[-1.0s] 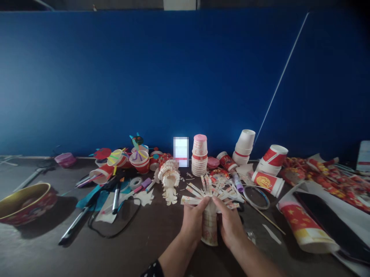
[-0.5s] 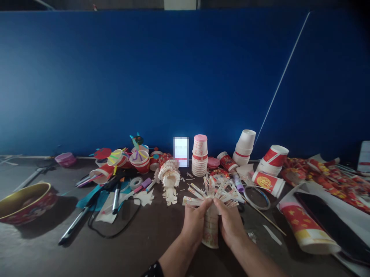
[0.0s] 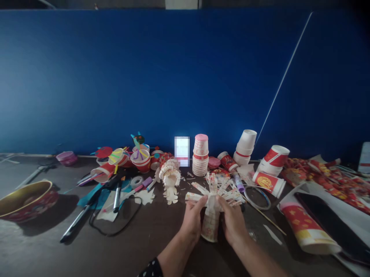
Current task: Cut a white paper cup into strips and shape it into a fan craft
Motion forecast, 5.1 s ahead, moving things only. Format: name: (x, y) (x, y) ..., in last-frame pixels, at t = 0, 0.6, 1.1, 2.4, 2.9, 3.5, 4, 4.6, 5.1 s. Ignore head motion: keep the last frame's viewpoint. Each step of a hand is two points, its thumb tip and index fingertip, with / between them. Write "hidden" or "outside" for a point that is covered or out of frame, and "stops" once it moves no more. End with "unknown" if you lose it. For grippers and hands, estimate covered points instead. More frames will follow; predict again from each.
white paper cup cut into strips: (212, 199) (212, 194) (212, 194) (208, 190) (206, 194) (198, 188) (190, 184) (187, 183) (185, 184)
left hand: (208, 195)/(210, 199) (210, 197)/(213, 200) (213, 199)/(214, 201) (195, 190)/(200, 192) (199, 194)/(204, 194) (200, 192)/(199, 189) (194, 189)/(192, 185) (191, 188)/(189, 186) (191, 188)/(187, 183)
right hand: (216, 194)/(217, 186) (214, 198)/(213, 189) (213, 198)/(212, 191) (220, 200)/(213, 196) (221, 198)/(213, 197) (232, 191)/(231, 181) (238, 207)/(233, 203) (240, 217)/(232, 208) (236, 216)/(232, 210)

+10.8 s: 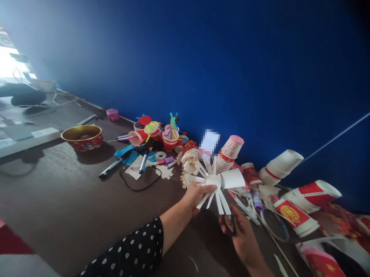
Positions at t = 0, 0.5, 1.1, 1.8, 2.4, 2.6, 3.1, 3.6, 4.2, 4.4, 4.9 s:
left hand: (217, 187)/(215, 186) (217, 187)/(214, 185) (215, 184)/(212, 182) (213, 182)/(210, 180) (212, 182)/(211, 177) (212, 182)/(211, 178) (211, 181)/(209, 178) (215, 185)/(213, 184) (215, 187)/(214, 182) (215, 187)/(215, 185) (215, 187)/(216, 187)

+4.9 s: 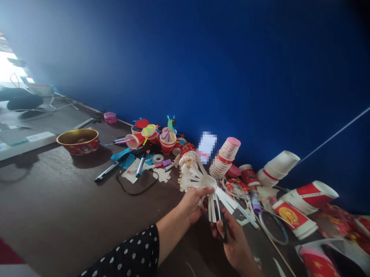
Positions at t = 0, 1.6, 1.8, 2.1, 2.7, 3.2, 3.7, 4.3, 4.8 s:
white paper cup cut into strips: (208, 185) (209, 184) (209, 185) (209, 185) (209, 186) (216, 202) (221, 225) (210, 231) (198, 223)
black-handled scissors: (222, 219) (221, 219) (221, 219) (221, 219) (228, 212) (232, 220) hidden hidden (252, 233)
left hand: (212, 189)/(213, 189) (213, 189)/(211, 185) (213, 189)/(212, 188) (213, 189)/(212, 187) (209, 184)/(210, 183) (218, 198)/(217, 194) (226, 216)/(221, 211) (201, 188)/(200, 182) (207, 244)/(218, 222)
right hand: (218, 220)/(212, 214) (217, 219)/(218, 227) (219, 218)/(217, 224) (219, 218)/(217, 225) (230, 217)/(226, 207) (233, 224)/(227, 215) (225, 210)/(219, 204) (216, 219)/(217, 230) (210, 224)/(209, 238)

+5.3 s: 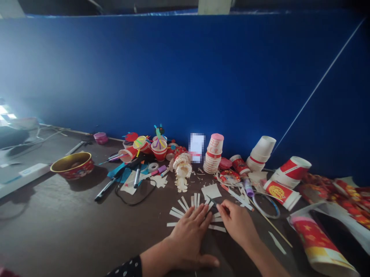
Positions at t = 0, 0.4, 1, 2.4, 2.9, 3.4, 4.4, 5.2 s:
white paper cup cut into strips: (199, 222) (199, 226) (198, 223) (205, 229) (204, 228) (206, 228) stops
white rectangular paper offcut: (211, 191) (222, 186) stops
right hand: (219, 203)/(222, 213) (224, 201)/(222, 203) (193, 250)/(187, 208) (202, 250)/(205, 210) (208, 237)/(209, 206) (207, 242)/(208, 209) (213, 268)/(209, 222) (215, 270)/(208, 236)

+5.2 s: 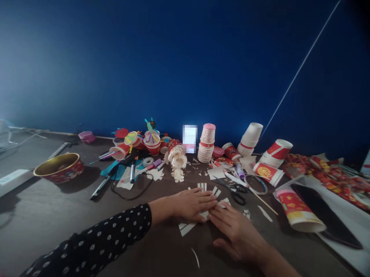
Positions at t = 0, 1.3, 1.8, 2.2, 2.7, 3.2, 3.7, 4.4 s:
left hand: (208, 222)/(219, 202) (214, 218)/(215, 192) (207, 224)/(212, 200) (208, 224)/(209, 196) (202, 240)/(211, 207) (203, 247)/(212, 212) (211, 216)/(216, 203) (214, 218)/(208, 195)
right hand: (215, 243)/(206, 216) (231, 231)/(227, 208) (208, 249)/(206, 211) (215, 243)/(209, 212) (215, 244)/(206, 217) (218, 232)/(209, 211) (213, 241)/(207, 210) (220, 223)/(215, 200)

